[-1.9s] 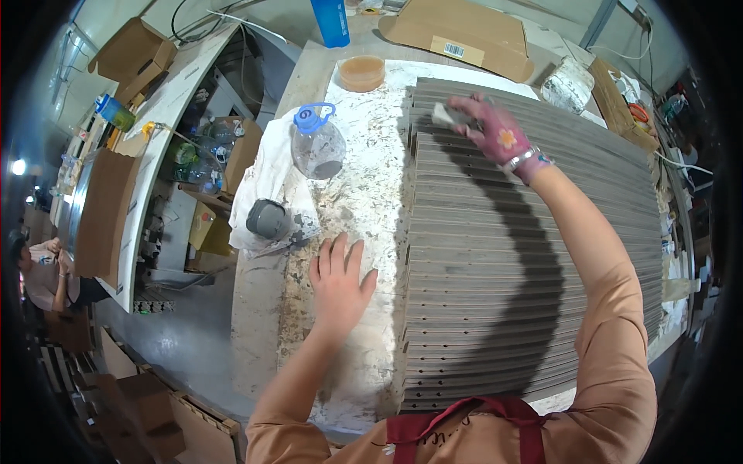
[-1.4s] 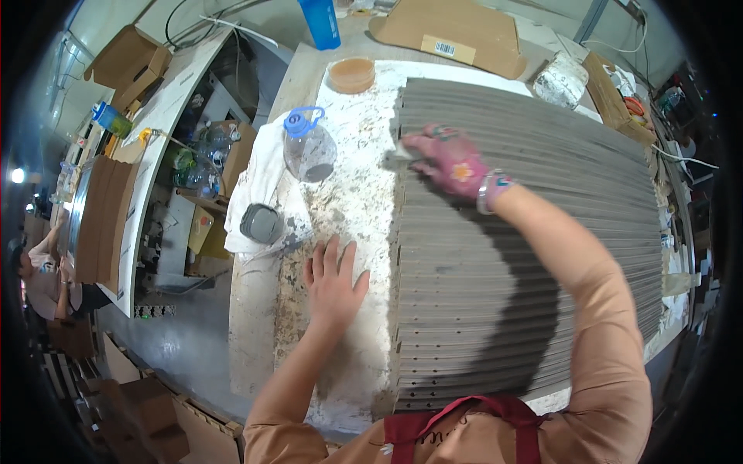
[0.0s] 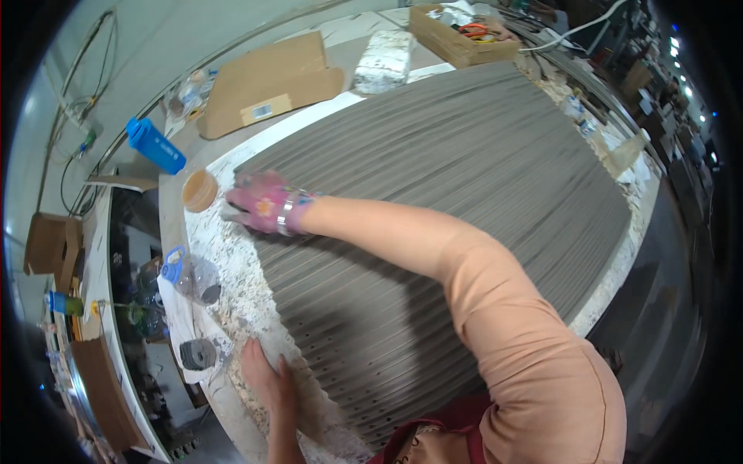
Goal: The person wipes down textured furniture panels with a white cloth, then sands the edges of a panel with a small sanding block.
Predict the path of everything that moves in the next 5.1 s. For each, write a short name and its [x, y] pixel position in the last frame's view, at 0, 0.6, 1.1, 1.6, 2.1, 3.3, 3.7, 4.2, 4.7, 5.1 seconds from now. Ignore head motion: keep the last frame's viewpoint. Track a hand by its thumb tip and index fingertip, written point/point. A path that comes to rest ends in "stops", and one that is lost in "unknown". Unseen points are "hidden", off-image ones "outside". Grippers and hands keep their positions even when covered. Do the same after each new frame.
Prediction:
small folded white cloth: [230, 211] [459, 123] [489, 100] [476, 88] [432, 79] [487, 69] [529, 104] [564, 202] [507, 177] [538, 159]
left hand: [280, 362]/[254, 341] [272, 359]/[252, 342] [264, 356]/[247, 339] [264, 360]/[246, 346] [266, 357]/[248, 344] [258, 360]/[242, 347] [254, 358]/[240, 346] [248, 345]/[231, 333] [353, 260]/[321, 244] [355, 264]/[324, 249]
right hand: [240, 216]/[244, 202] [470, 134]/[466, 123] [488, 104]/[482, 95] [475, 92]/[470, 85] [434, 83]/[430, 78] [483, 70]/[485, 70] [536, 112]/[531, 101] [571, 216]/[566, 201] [518, 183]/[512, 173] [551, 157]/[544, 150]

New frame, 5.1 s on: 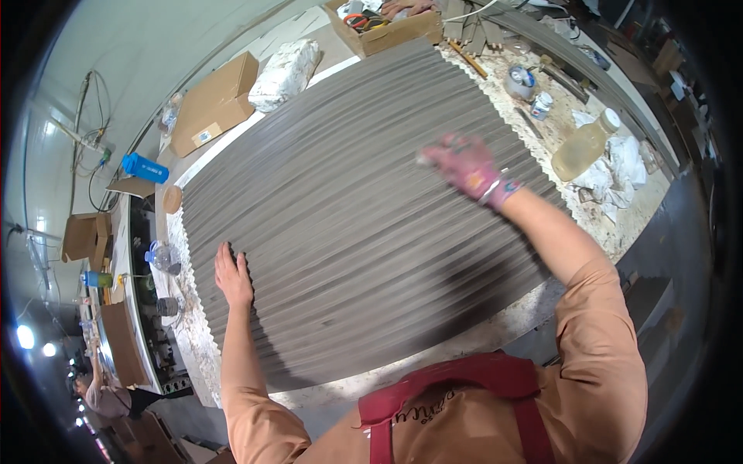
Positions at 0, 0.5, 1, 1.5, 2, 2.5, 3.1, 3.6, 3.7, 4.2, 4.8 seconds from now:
small folded white cloth: [426, 158] [386, 156] [321, 86] [375, 55] [429, 47] [481, 73] [477, 80] [463, 54] [436, 76] [476, 56] [508, 104]
right hand: [446, 155]/[440, 146] [394, 159]/[392, 155] [330, 83]/[331, 79] [378, 58]/[380, 56] [434, 54]/[431, 45] [477, 81]/[475, 75] [483, 86]/[477, 77] [464, 63]/[458, 53] [453, 72]/[445, 61] [469, 58]/[472, 51] [504, 108]/[502, 96]

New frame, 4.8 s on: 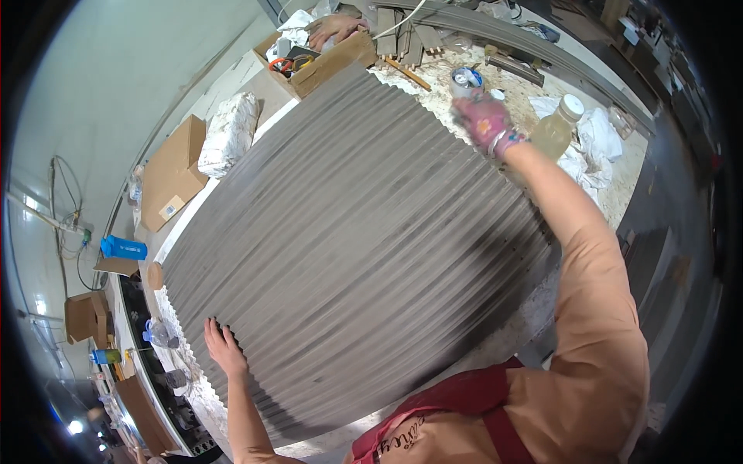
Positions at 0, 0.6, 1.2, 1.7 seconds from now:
small folded white cloth: [457, 113] [484, 136] [481, 211] [537, 179]
right hand: [453, 119]/[449, 106] [478, 140]/[482, 141] [504, 209]/[493, 188] [542, 192]/[536, 171]

